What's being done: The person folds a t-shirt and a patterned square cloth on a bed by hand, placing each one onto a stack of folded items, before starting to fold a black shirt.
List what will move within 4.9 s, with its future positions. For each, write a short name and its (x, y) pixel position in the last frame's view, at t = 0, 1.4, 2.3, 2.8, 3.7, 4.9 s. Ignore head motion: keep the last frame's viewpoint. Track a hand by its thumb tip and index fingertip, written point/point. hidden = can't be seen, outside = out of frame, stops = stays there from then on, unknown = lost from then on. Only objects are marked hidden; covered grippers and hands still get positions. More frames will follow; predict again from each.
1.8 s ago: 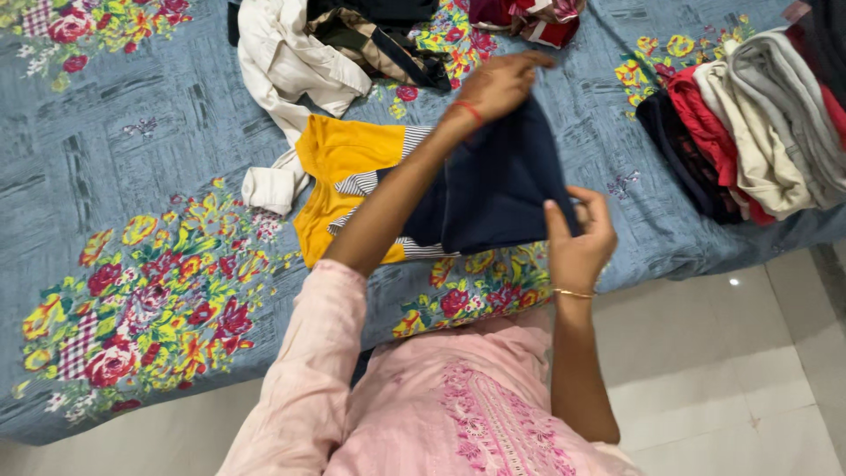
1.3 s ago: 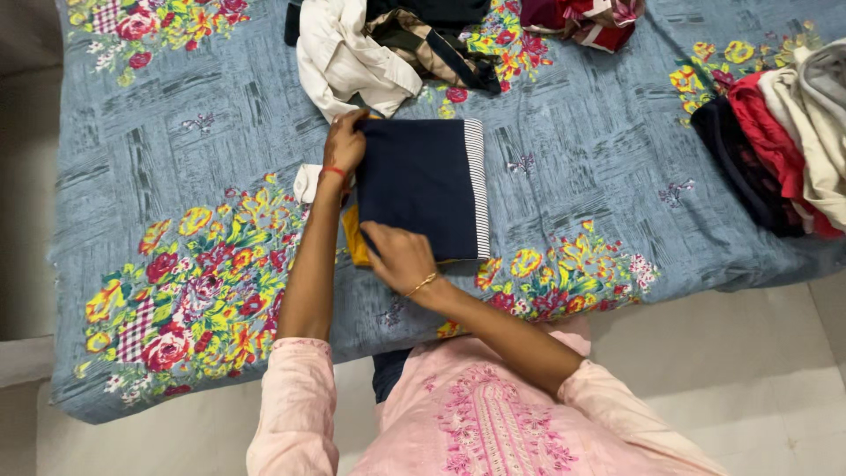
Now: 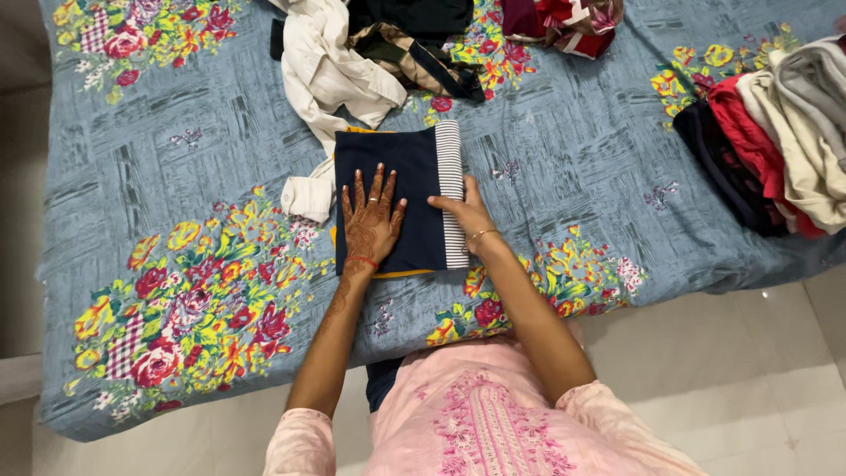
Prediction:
yellow and navy t-shirt with striped band: (400, 201) (458, 221) (470, 179) (462, 226) (620, 230) outside
left hand: (402, 201)/(392, 172) (403, 244)/(389, 191) (377, 203)/(379, 161) (398, 258)/(394, 205) (474, 214)/(500, 155) (799, 53)/(805, 27)
right hand: (433, 201)/(447, 183) (504, 243)/(529, 208) (536, 196)/(525, 149) (513, 244)/(511, 201) (630, 267)/(645, 204) outside

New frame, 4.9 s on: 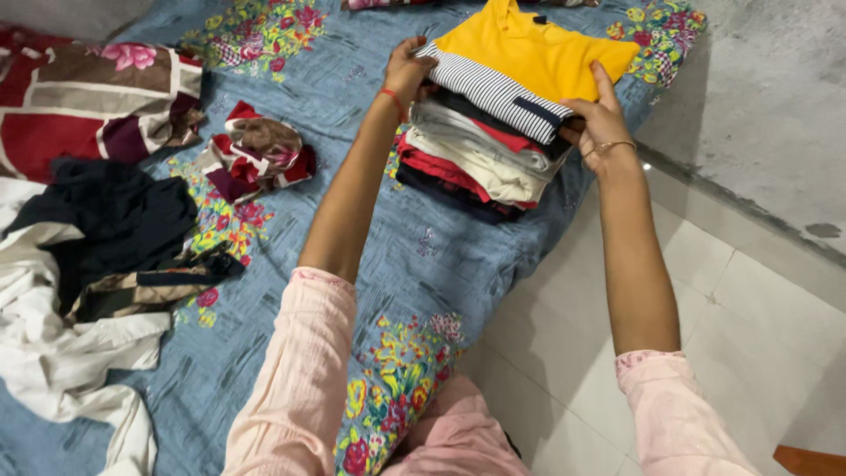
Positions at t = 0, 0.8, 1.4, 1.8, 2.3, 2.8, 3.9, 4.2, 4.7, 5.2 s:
yellow and navy t-shirt with striped band: (522, 69) (398, 42) (398, 42) (398, 42) (398, 42) (398, 42) (398, 42) (398, 42) (398, 42) hidden
dark cloth with square pattern: (156, 283) (156, 283) (156, 283) (156, 283) (137, 301) (212, 345) (183, 312) (22, 291) (184, 339) (204, 339)
white shirt: (59, 337) (59, 337) outside outside outside outside stops
left hand: (433, 59)/(425, 39) (290, 224)/(261, 196) (139, 304)/(66, 296) (138, 304)/(69, 306) (17, 372)/outside (232, 365)/(206, 324) (62, 362)/(45, 347) outside (155, 460)/(154, 448) outside/(182, 465)
right hand: (567, 103)/(594, 63) (316, 233)/(298, 218) (159, 310)/(126, 293) (149, 286)/(114, 264) (208, 277)/(199, 268) (307, 322)/(264, 325) (299, 180)/(299, 172) (273, 129)/(264, 114) (374, 276)/(344, 272) (389, 288)/(369, 285)

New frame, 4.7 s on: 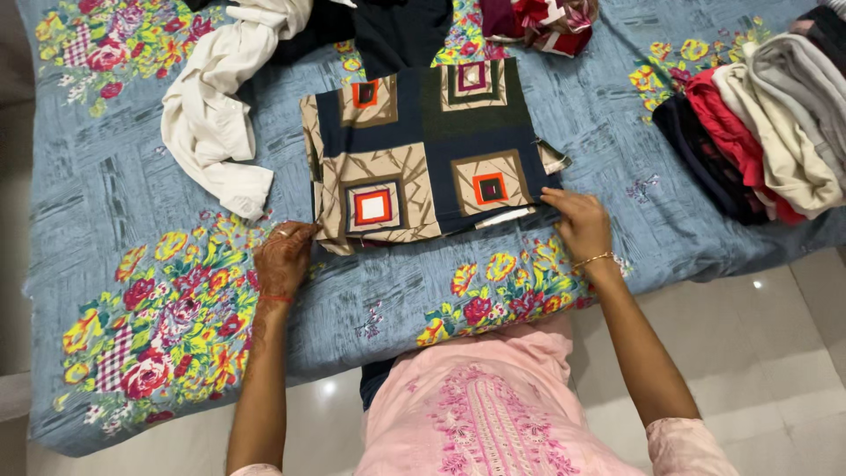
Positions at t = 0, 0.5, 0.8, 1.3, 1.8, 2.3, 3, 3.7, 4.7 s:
dark cloth with square pattern: (426, 155) (434, 166) (427, 172) (430, 177) (429, 145) (430, 171) (432, 183) (439, 185) (381, 127)
left hand: (306, 232)/(313, 222) (312, 267)/(322, 250) (314, 243)/(317, 237) (298, 159)/(302, 162) (253, 92)/(251, 81) (315, 257)/(317, 247) (308, 146)/(302, 147) (326, 133)/(303, 139) (174, 78)/(170, 81)
right hand: (565, 215)/(547, 194) (570, 235)/(554, 220) (551, 231)/(535, 207) (545, 146)/(539, 142) (571, 58)/(567, 45) (562, 199)/(553, 193) (531, 107)/(532, 103) (517, 90)/(518, 95) (572, 44)/(560, 31)

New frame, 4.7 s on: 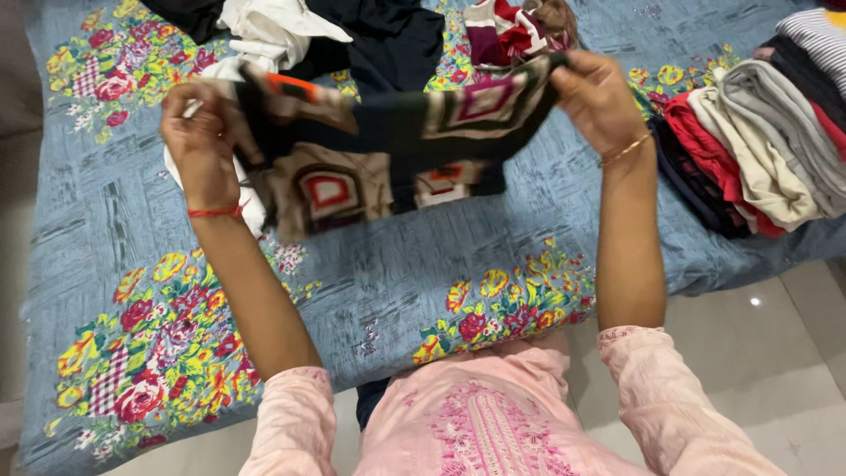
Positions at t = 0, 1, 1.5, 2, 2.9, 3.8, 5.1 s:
dark cloth with square pattern: (390, 139) (377, 199) (383, 202) (372, 148) (432, 200) (419, 182) (429, 179)
left hand: (197, 94)/(192, 98) (253, 271)/(257, 260) (252, 285)/(250, 277) (152, 234)/(146, 229) (289, 132)/(271, 119) (367, 261)/(366, 246) (316, 211)/(317, 205)
right hand: (566, 65)/(555, 53) (441, 128)/(439, 121) (399, 111)/(410, 106) (555, 50)/(546, 40) (508, 116)/(514, 103) (527, 234)/(520, 221) (553, 182)/(545, 173)

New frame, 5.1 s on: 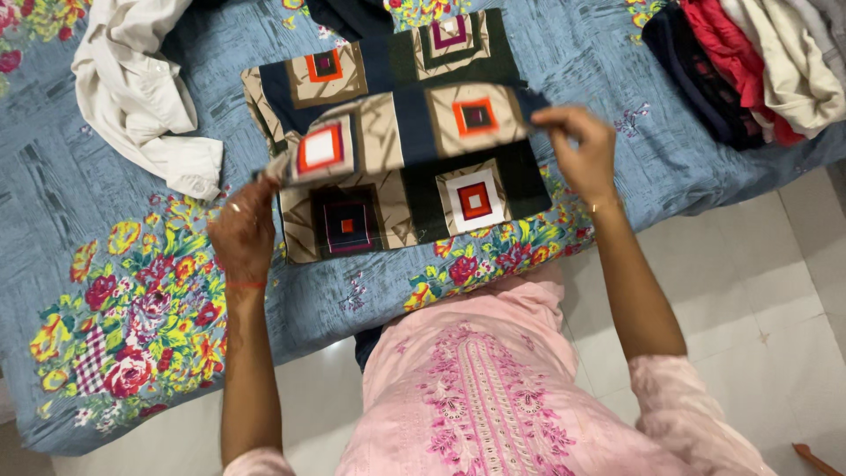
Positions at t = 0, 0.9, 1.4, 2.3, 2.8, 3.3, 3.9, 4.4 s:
left hand: (270, 191)/(270, 183) (301, 254)/(305, 239) (364, 140)/(355, 112) (354, 120)/(330, 88) (306, 152)/(272, 130) (301, 194)/(260, 194) (310, 172)/(318, 176) (268, 90)/(264, 94)
right hand: (551, 128)/(541, 118) (541, 208)/(531, 205) (510, 121)/(511, 98) (501, 121)/(517, 93) (469, 125)/(491, 91) (445, 178)/(457, 137) (327, 237)/(321, 198) (334, 234)/(331, 199)

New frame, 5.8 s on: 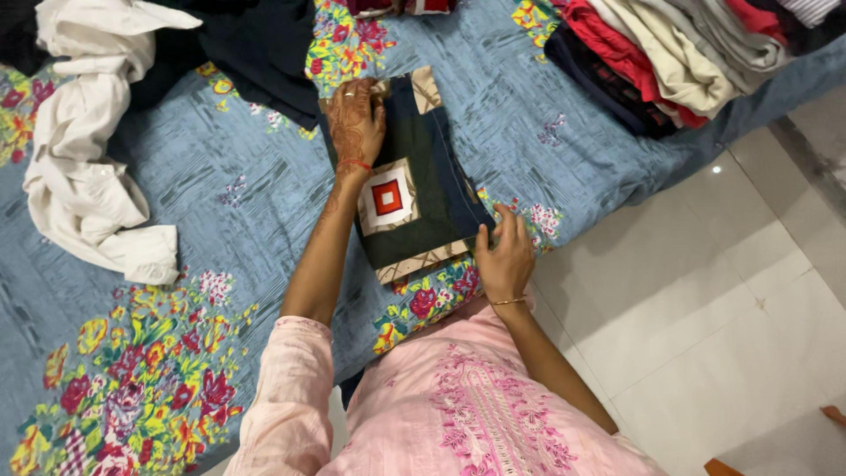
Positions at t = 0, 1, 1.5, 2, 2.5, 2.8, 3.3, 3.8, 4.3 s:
dark cloth with square pattern: (407, 178) (401, 173) (395, 182) (401, 180) (398, 176) (376, 103) (403, 197) stops
left hand: (378, 100)/(370, 81) (397, 169)/(382, 140) (376, 211)/(338, 186) (357, 206)/(318, 182) (339, 181)/(335, 155) (301, 140)/(290, 110) (359, 247)/(346, 230) (345, 187)/(328, 182) (365, 184)/(342, 156)
right hand: (481, 227)/(493, 206) (411, 185)/(413, 149) (427, 176)/(454, 141) (443, 162)/(459, 135) (444, 154)/(427, 132) (444, 94)/(431, 68) (461, 214)/(460, 196) (452, 186)/(463, 162) (437, 191)/(446, 154)

